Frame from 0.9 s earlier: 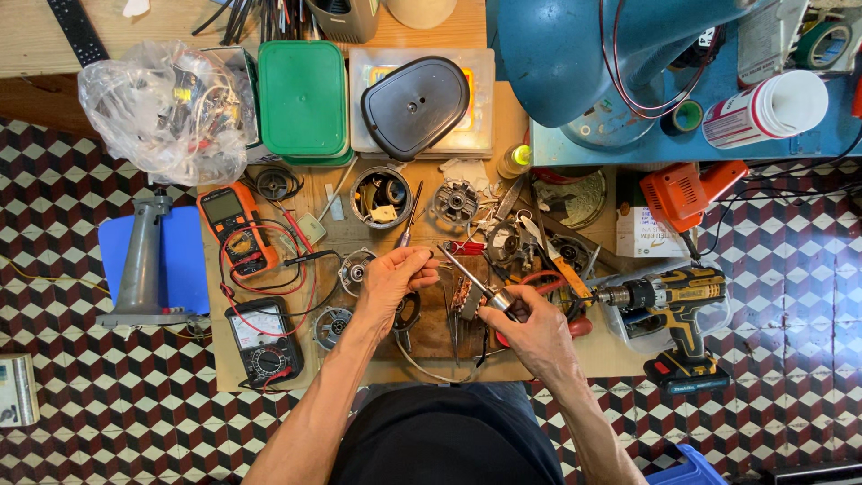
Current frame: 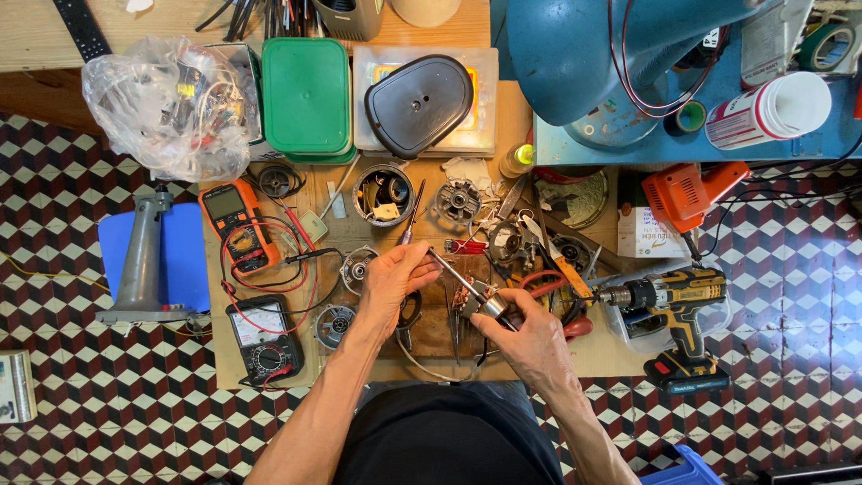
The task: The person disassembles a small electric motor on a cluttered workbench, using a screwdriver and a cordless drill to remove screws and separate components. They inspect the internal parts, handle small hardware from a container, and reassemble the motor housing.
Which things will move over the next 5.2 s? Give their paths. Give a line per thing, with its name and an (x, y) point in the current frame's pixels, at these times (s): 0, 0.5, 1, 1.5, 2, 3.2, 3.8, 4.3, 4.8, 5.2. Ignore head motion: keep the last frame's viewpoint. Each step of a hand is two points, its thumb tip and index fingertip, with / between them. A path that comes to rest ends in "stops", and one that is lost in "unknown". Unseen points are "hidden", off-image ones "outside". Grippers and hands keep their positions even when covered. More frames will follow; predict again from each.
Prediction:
metal motor rotor with long shaft: (486, 300) (485, 302) (479, 310) (460, 336) (446, 357) (440, 370) (442, 367) (444, 358) (432, 373) (436, 363)
left hand: (421, 246)/(430, 252) (421, 245)/(431, 253) (413, 251)/(429, 255) (399, 284)/(422, 277) (389, 295)/(412, 291) (388, 323)/(422, 314) (386, 318)/(411, 307) (386, 314)/(404, 308) (378, 324)/(400, 312) (388, 313)/(408, 309)
right hand: (481, 319)/(500, 301) (477, 320)/(500, 296) (491, 308)/(480, 324) (479, 327)/(463, 342) (435, 377)/(462, 351) (466, 367)/(440, 371) (435, 380)/(437, 368) (430, 379)/(461, 346) (458, 363)/(439, 381) (422, 376)/(451, 351)

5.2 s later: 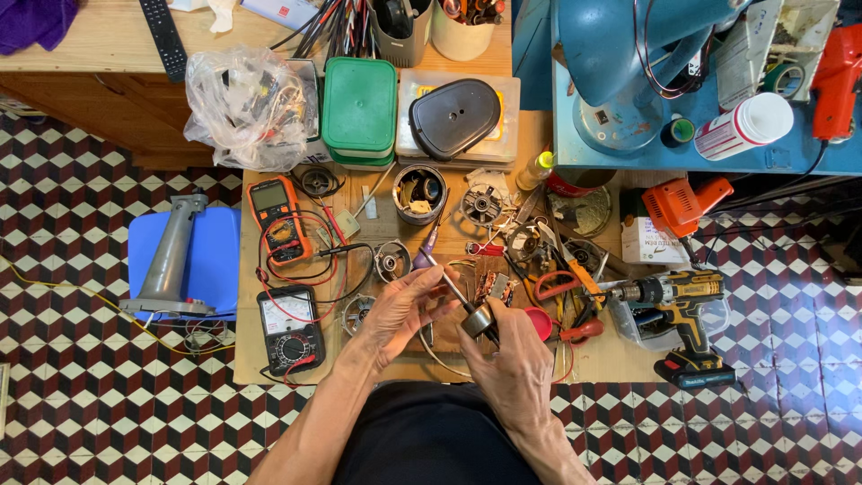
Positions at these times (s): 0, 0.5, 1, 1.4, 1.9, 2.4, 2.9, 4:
left hand: (432, 272)/(447, 274) (441, 262)/(459, 267) (446, 267)/(467, 269) (445, 272)/(461, 265) (447, 268)/(460, 260) (451, 263)/(465, 258) (448, 260)/(461, 260) (444, 257)/(475, 260)
right hand: (461, 328)/(490, 300) (462, 325)/(475, 311) (456, 331)/(485, 315) (462, 324)/(485, 311) (476, 320)/(477, 308) (478, 313)/(475, 308) (467, 319)/(494, 300) (499, 306)/(471, 316)

